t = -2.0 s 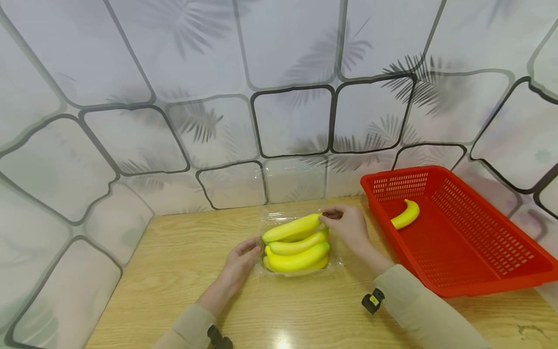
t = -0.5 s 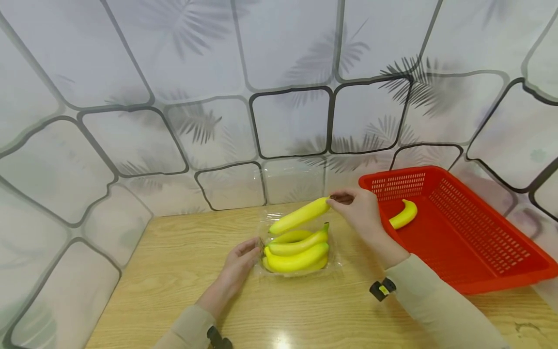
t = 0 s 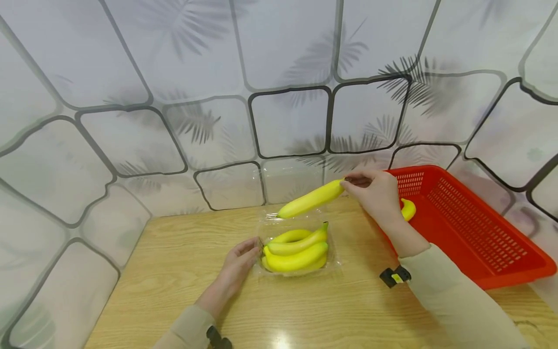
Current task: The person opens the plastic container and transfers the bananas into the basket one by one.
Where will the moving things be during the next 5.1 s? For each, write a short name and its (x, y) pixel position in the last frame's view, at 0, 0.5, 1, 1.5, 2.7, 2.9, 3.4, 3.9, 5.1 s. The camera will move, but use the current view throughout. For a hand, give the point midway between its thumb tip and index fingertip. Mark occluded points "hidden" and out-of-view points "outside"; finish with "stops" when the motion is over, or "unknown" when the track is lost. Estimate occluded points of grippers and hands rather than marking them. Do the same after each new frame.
long yellow banana: (310, 200) (335, 185) (363, 178) (387, 176) (409, 194) (409, 198) (407, 203) (407, 209) (403, 215)
right hand: (344, 179) (371, 166) (400, 161) (427, 159) (445, 180) (444, 182) (442, 189) (444, 191) (415, 178)

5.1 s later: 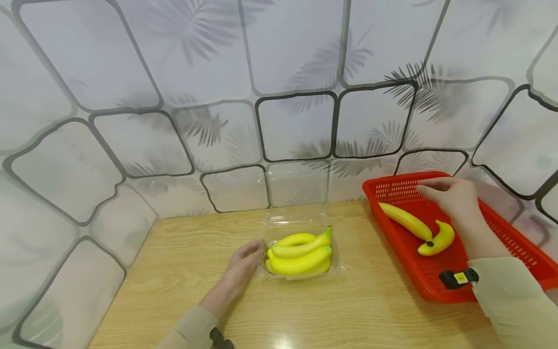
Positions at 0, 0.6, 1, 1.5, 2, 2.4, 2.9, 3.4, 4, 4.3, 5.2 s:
right hand: (420, 183) (391, 186) (375, 191) (354, 200) (340, 212) (333, 222) (327, 232) (325, 241) (325, 245) (325, 245) (322, 249)

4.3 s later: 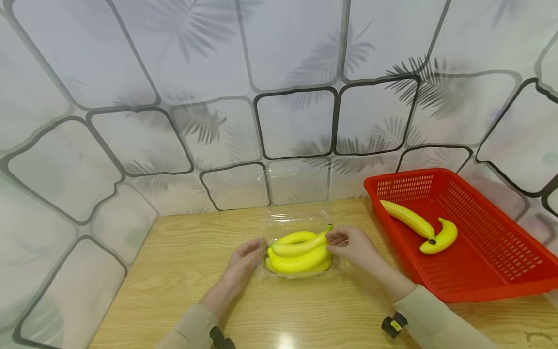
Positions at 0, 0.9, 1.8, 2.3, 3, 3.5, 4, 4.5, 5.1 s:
curved bright yellow banana: (298, 264) (297, 263) (297, 261) (296, 259) (296, 253) (298, 248) (299, 242) stops
right hand: (326, 244) (323, 247) (319, 255) (317, 253) (317, 249) (319, 244) (320, 238) stops

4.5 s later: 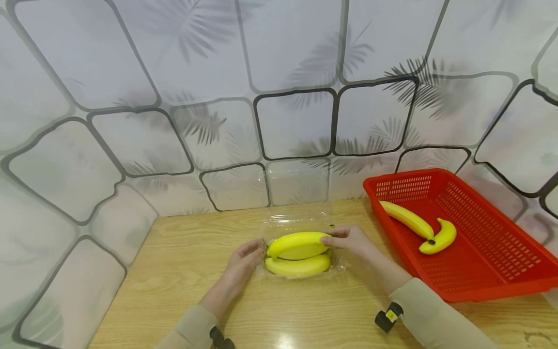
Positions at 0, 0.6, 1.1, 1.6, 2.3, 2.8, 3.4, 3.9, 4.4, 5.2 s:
curved bright yellow banana: (298, 241) (299, 239) (297, 234) (298, 228) (301, 215) (310, 205) (326, 195) (339, 189) (357, 182) (385, 178)
right hand: (322, 237) (323, 235) (320, 230) (321, 224) (326, 211) (336, 203) (352, 191) (365, 187) (386, 181) (413, 178)

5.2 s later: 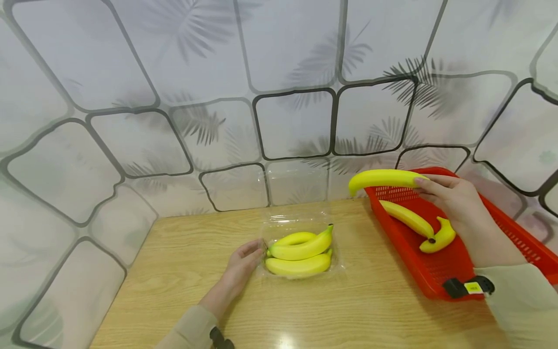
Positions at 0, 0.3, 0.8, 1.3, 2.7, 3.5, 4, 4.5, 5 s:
curved bright yellow banana: (385, 177) (399, 174) (417, 176) (420, 181) hidden (404, 230) stops
right hand: (413, 177) (429, 176) (448, 181) (448, 183) unknown

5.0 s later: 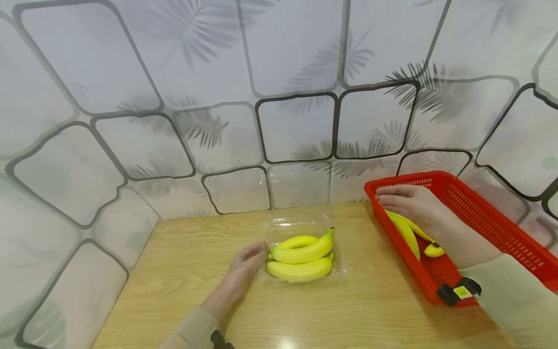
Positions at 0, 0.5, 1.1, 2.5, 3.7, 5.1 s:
right hand: (377, 194) (360, 203) (345, 213) (337, 224) (335, 228) (331, 229)

